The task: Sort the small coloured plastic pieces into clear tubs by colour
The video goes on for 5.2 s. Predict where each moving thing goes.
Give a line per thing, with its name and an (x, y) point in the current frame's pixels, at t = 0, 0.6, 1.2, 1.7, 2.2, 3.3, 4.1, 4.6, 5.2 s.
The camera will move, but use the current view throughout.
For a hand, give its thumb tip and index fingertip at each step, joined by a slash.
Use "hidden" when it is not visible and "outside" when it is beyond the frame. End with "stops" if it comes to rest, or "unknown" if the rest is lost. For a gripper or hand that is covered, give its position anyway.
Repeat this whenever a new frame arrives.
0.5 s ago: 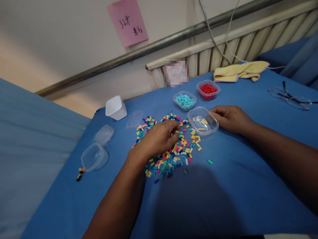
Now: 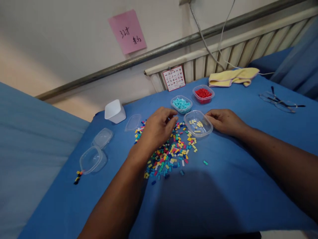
pile of mixed coloured plastic pieces: (167, 148) (165, 148) (165, 149) (165, 149) (165, 148) (165, 148) (161, 149) (158, 146) (159, 144)
left hand: (176, 118)/(178, 115) (154, 139)/(157, 138) (162, 141)/(167, 140) (167, 141)/(169, 141) (164, 141)/(165, 142) (139, 135)/(142, 135) (170, 154)/(164, 137) (188, 170)/(182, 144) (192, 158)/(191, 153)

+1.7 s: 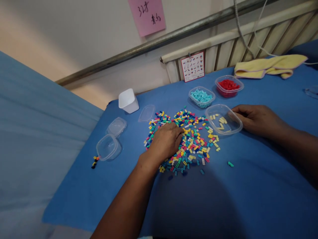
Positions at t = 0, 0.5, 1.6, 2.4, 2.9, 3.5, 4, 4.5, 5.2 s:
pile of mixed coloured plastic pieces: (182, 142) (183, 141) (181, 141) (178, 142) (177, 139) (178, 137) (180, 137) (185, 140) (185, 140)
left hand: (182, 134)/(184, 135) (180, 133)/(180, 134) (154, 126)/(155, 125) (187, 148)/(178, 129) (207, 168)/(200, 138) (213, 154)/(210, 149) (221, 167)/(219, 166) (223, 155)/(230, 155) (169, 137)/(169, 139)

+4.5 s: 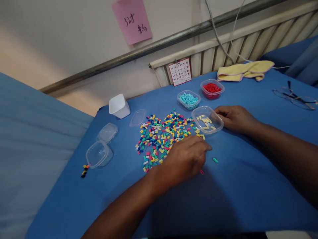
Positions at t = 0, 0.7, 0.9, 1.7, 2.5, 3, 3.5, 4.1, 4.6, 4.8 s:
small pale yellow plastic piece: hidden hidden hidden hidden hidden (169, 143) (182, 133) hidden hidden hidden
left hand: (207, 154)/(214, 153) (159, 141)/(160, 142) (158, 148)/(161, 149) (179, 156)/(182, 147) (180, 152)/(181, 151) (172, 144)/(168, 142) (187, 135)/(182, 131) (180, 149)/(185, 146) (179, 179)/(184, 170) (173, 178)/(179, 169)

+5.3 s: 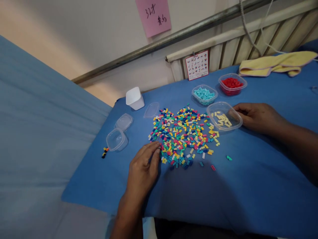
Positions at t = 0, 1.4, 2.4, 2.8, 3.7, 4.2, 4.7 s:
left hand: (161, 152)/(163, 146) (193, 152)/(192, 154) (179, 127)/(181, 125) (177, 157)/(175, 145) (187, 155)/(176, 135) (174, 129)/(164, 120) (207, 139)/(194, 122)

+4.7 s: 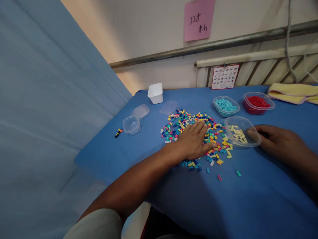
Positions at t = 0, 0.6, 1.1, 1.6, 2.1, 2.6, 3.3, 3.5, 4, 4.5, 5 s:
left hand: (219, 147)/(207, 127) (180, 143)/(173, 128) (194, 136)/(192, 124) (175, 125)/(177, 120) (166, 119)/(169, 115) (173, 129)/(175, 127) (172, 134)/(175, 132) (171, 134)/(176, 129) (175, 132)/(181, 127) (174, 126)/(178, 125) (167, 122)/(171, 118)

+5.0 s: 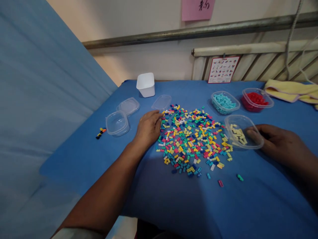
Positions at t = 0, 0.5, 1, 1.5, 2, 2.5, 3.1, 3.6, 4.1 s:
clear tub with pale yellow pieces: (243, 132) (243, 132) (241, 131) (241, 130) (239, 129) (240, 130) (238, 131) (236, 130) (235, 129)
pile of mixed coloured plastic pieces: (192, 139) (193, 138) (190, 138) (190, 135) (189, 131) (190, 133) (192, 134) (190, 139) (189, 140)
left hand: (161, 120)/(165, 116) (172, 128)/(171, 118) (174, 126)/(173, 117) (201, 166)/(202, 143) (189, 146)/(190, 130) (207, 179)/(209, 149) (211, 182)/(218, 161) (195, 108)/(199, 105) (202, 106)/(202, 106)
right hand: (246, 134)/(246, 134) (246, 133)/(245, 134) (245, 131)/(245, 135) (245, 130)/(245, 135) (245, 128)/(244, 133) (244, 129)/(243, 134) (245, 128)/(241, 132) (247, 129)/(240, 131) (246, 128)/(239, 130)

